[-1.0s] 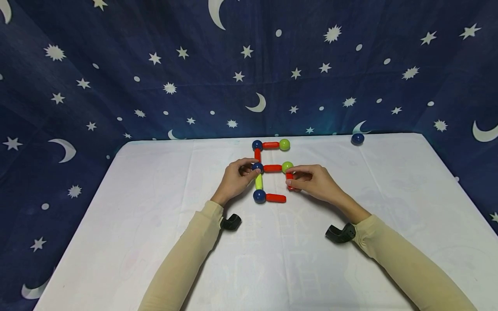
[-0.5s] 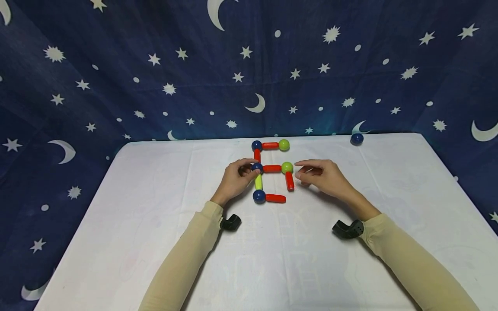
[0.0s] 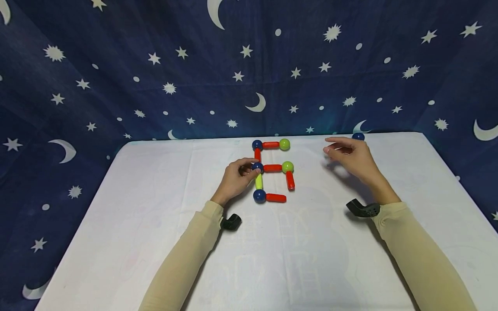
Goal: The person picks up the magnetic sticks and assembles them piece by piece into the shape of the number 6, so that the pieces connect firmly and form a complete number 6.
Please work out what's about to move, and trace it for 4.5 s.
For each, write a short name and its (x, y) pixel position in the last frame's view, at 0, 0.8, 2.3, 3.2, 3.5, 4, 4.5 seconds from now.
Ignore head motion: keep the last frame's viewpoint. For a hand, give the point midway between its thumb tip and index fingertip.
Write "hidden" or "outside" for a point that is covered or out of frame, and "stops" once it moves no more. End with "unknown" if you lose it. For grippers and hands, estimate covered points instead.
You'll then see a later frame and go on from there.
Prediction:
dark blue magnetic ball: (358, 137) (358, 137) (355, 145) (326, 150) (312, 165) (298, 187) (294, 195)
right hand: (328, 145) (361, 137) (358, 141) (328, 149) (313, 166) (300, 190) (294, 197)

